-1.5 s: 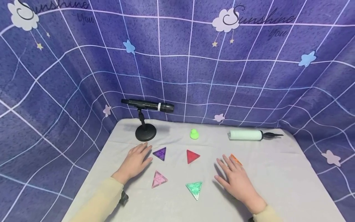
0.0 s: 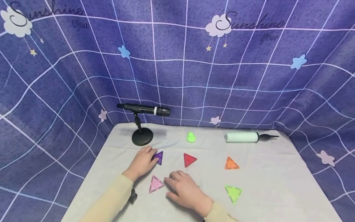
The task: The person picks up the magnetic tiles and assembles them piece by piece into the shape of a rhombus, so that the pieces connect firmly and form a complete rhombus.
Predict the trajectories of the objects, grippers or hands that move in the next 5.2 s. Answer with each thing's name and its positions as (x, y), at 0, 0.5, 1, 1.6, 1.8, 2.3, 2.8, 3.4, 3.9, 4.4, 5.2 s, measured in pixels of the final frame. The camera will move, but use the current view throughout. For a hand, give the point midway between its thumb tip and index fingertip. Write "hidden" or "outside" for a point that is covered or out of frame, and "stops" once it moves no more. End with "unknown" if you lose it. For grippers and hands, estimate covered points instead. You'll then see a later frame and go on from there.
pink triangular magnetic tile: (156, 184) (156, 184) (154, 185) (153, 185) (153, 185) (157, 181) (159, 177) (160, 172) (161, 169) (162, 165) (162, 164)
left hand: (153, 154) (155, 156) (153, 158) (152, 158) (151, 158) (147, 160) (147, 162) (148, 165) (151, 166) stops
right hand: (162, 186) (152, 190) (152, 188) (151, 188) (151, 188) (155, 183) (157, 179) (159, 175) (160, 172) (160, 169) (160, 168)

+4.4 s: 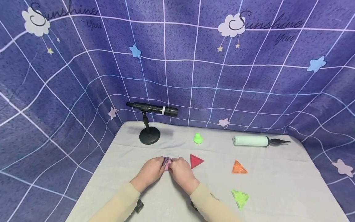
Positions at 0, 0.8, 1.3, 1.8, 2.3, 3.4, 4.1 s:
red triangular magnetic tile: (195, 161) (195, 161) (195, 161) (193, 161) (194, 161) (192, 163) (186, 163)
right hand: (166, 169) (167, 168) (169, 166) (192, 157) (195, 162) (194, 165) (186, 167)

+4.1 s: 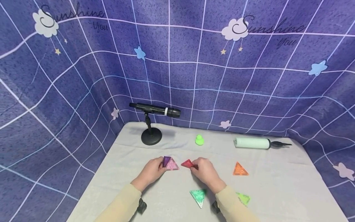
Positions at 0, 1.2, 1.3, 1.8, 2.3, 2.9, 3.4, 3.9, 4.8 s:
red triangular magnetic tile: (187, 164) (177, 162) (176, 162) (175, 162) stops
left hand: (161, 167) (161, 167) (161, 167) (161, 167) (161, 167) (162, 167) (162, 168) (163, 168) (173, 177)
right hand: (188, 168) (175, 168) (175, 168) (173, 167) (172, 167) (174, 167) (174, 168) (174, 167) (190, 167)

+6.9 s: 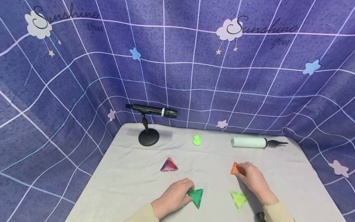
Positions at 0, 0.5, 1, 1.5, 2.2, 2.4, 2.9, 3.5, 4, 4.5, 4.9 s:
teal green triangular magnetic tile: (197, 197) (195, 197) (194, 194) (194, 191) (195, 182) (195, 179) (195, 176) stops
orange triangular magnetic tile: (236, 170) (236, 170) (235, 170) (229, 172) (220, 175) (218, 176) (211, 177) (206, 177) (201, 178) stops
left hand: (189, 195) (188, 196) (186, 194) (185, 192) (184, 185) (184, 183) (185, 180) (186, 179) stops
right hand: (233, 171) (234, 170) (232, 171) (226, 172) (217, 176) (214, 176) (208, 176) (201, 177) (197, 178) stops

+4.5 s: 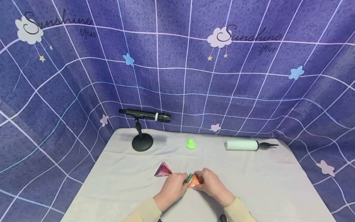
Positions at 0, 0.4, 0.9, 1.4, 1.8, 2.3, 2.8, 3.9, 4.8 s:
lime green triangular magnetic tile: (232, 203) (232, 203) (232, 203) (232, 203) (232, 203) (232, 203) (233, 201) (231, 200) (221, 188)
right hand: (190, 182) (189, 183) (189, 182) (190, 182) (198, 183) (211, 190) (223, 200) (229, 201) (220, 190)

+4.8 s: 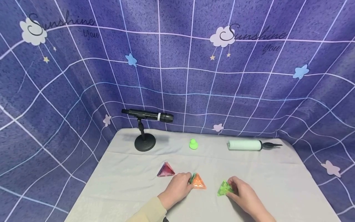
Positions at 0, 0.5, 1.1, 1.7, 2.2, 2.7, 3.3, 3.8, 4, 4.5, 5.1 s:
lime green triangular magnetic tile: (225, 189) (218, 183) (211, 181) (205, 177) (202, 176) (202, 178) stops
right hand: (223, 190) (218, 189) (212, 189) (206, 186) (201, 186) stops

